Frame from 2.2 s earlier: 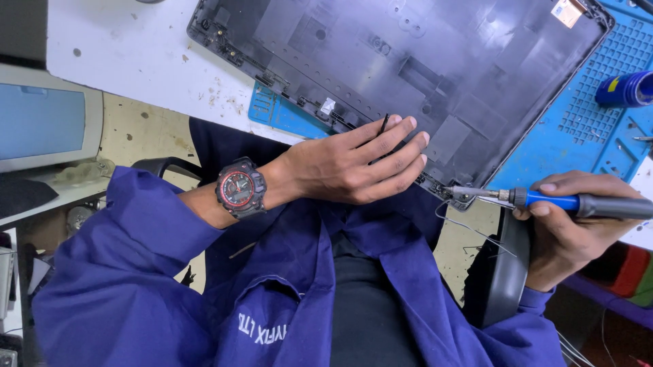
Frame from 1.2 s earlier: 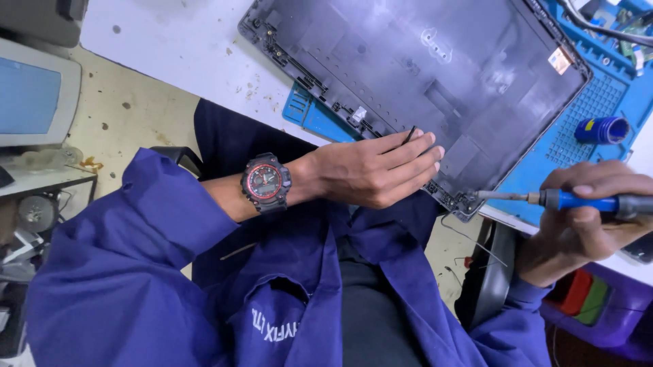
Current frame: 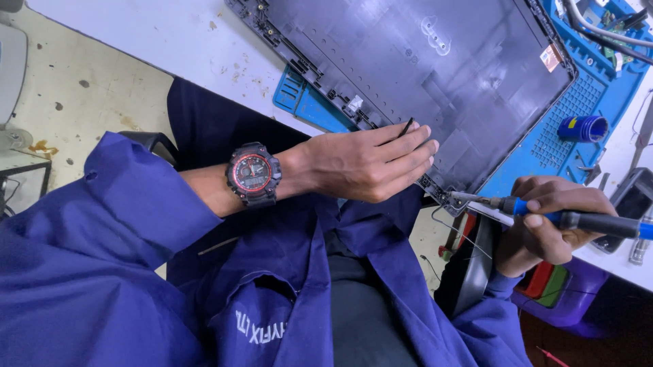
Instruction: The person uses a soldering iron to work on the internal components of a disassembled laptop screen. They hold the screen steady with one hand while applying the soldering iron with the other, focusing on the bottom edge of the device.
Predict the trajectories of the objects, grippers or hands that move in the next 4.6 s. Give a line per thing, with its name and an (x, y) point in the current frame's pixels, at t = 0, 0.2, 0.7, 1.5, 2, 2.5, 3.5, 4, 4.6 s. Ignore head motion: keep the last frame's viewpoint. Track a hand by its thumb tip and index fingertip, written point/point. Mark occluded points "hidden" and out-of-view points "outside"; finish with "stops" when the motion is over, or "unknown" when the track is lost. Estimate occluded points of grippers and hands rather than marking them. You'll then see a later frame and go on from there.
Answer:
blue soldering iron: (556, 217) (555, 218) (556, 218) (571, 216) (563, 221) (554, 226) stops
right hand: (528, 211)/(534, 211) (525, 213)/(535, 211) (524, 211)/(536, 211) (549, 215)/(559, 206) (542, 212)/(551, 213) (531, 214)/(539, 209) stops

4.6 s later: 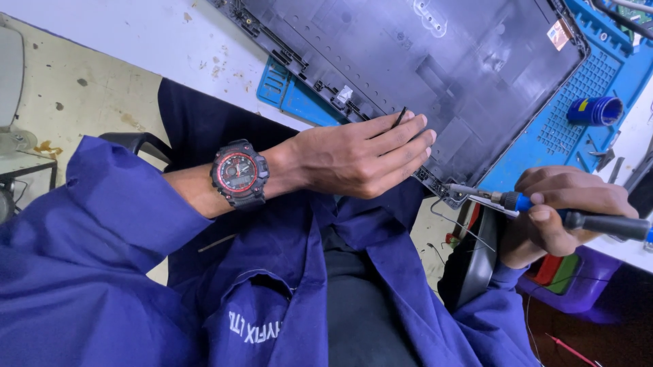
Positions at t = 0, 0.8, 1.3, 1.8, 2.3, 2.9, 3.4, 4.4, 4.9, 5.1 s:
right hand: (534, 206)/(541, 202) (534, 206)/(541, 203) (534, 206)/(542, 203) (537, 219)/(552, 204) (523, 212)/(533, 206) (518, 211)/(527, 206) (516, 211)/(521, 207) (520, 212)/(523, 198) (518, 211)/(518, 201) (517, 210)/(518, 202)

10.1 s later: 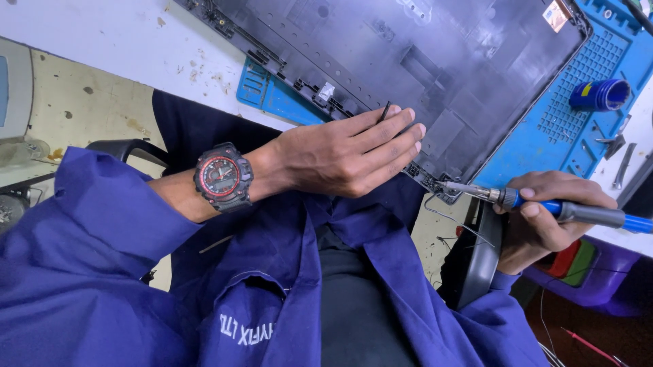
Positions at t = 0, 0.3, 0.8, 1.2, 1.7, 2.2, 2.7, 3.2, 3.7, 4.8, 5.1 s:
blue soldering iron: (556, 209) (555, 209) (555, 208) (557, 206) (556, 205) (557, 205) (559, 204) (566, 204) (586, 195) (573, 181) (570, 180)
thin black plastic strip: (385, 111) (385, 111) (385, 111) (385, 111) (385, 111) (385, 111) (386, 111) (383, 113) (395, 134) (419, 128) (416, 124)
left hand: (397, 155)/(417, 143) (396, 155)/(417, 143) (396, 155)/(417, 143) (396, 155)/(419, 142) (396, 156)/(418, 142) (396, 155)/(418, 142) (396, 155)/(418, 144) (394, 157)/(415, 145) (414, 183)/(436, 176) (423, 175)/(435, 182) (415, 168)/(431, 182)
right hand: (520, 200)/(523, 195) (519, 203)/(518, 195) (523, 205)/(537, 188) (523, 203)/(530, 188) (525, 204)/(531, 188) (523, 203)/(531, 188) (526, 200)/(531, 186) (537, 199)/(538, 187) (571, 189)/(561, 185) (570, 172)/(560, 173) (568, 172)/(560, 170)

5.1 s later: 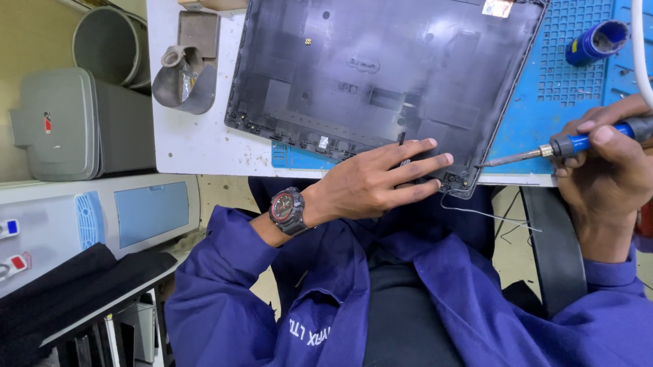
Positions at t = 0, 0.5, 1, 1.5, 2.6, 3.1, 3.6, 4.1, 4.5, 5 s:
blue soldering iron: (602, 137) (601, 137) (595, 139) (591, 142) (557, 173) (582, 159) (453, 204) (249, 231) (240, 243) (194, 217)
thin black plastic strip: (401, 140) (400, 138) (400, 137) (401, 137) (374, 132) (376, 131) (223, 233) (175, 262) (186, 252) (155, 228)
left hand: (413, 174)/(435, 182) (412, 176)/(432, 182) (415, 172)/(433, 180) (412, 171)/(432, 181) (411, 180)/(412, 158) (414, 184)/(412, 160) (283, 276)/(284, 252) (231, 282)/(237, 267) (236, 271)/(243, 256) (206, 241)/(213, 220)
right hand: (592, 129)/(588, 129) (590, 130)/(587, 130) (586, 133)/(584, 131) (576, 137)/(577, 137) (522, 179)/(519, 164) (547, 162)/(551, 150) (426, 217)/(417, 191) (272, 246)/(217, 218) (270, 256)/(222, 210) (374, 171)/(365, 156)

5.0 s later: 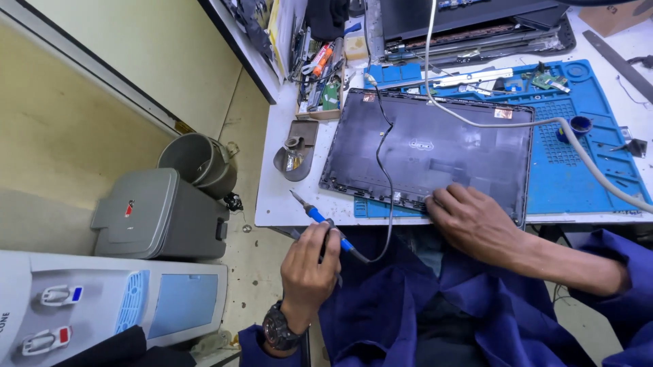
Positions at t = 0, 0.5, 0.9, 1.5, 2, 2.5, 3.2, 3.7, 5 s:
blue soldering iron: (326, 226) (308, 231) (288, 227) (273, 225) (267, 226) (264, 224) (262, 226) (265, 230) (271, 236)
thin black plastic strip: (297, 234) (285, 253) (275, 268) (255, 251) (249, 253) (251, 251) (250, 253) (253, 259) (261, 262)
flat silver metal blade: hidden hidden hidden hidden hidden (470, 302) (346, 225) (355, 222) (331, 213)
left hand: (336, 243)/(336, 232) (317, 234)/(309, 236) (296, 234)/(277, 232) (272, 227)/(259, 229) (264, 227)/(258, 220) (260, 224)/(258, 223) (259, 224)/(257, 225) (263, 227)/(258, 230) (274, 237)/(260, 239)
right hand: (440, 214)/(432, 202) (455, 221)/(467, 218) (465, 105)/(464, 100) (492, 177)/(495, 171) (493, 297)/(502, 302) (505, 310)/(485, 266) (352, 234)/(345, 224) (366, 238)/(350, 213) (360, 244)/(333, 219)

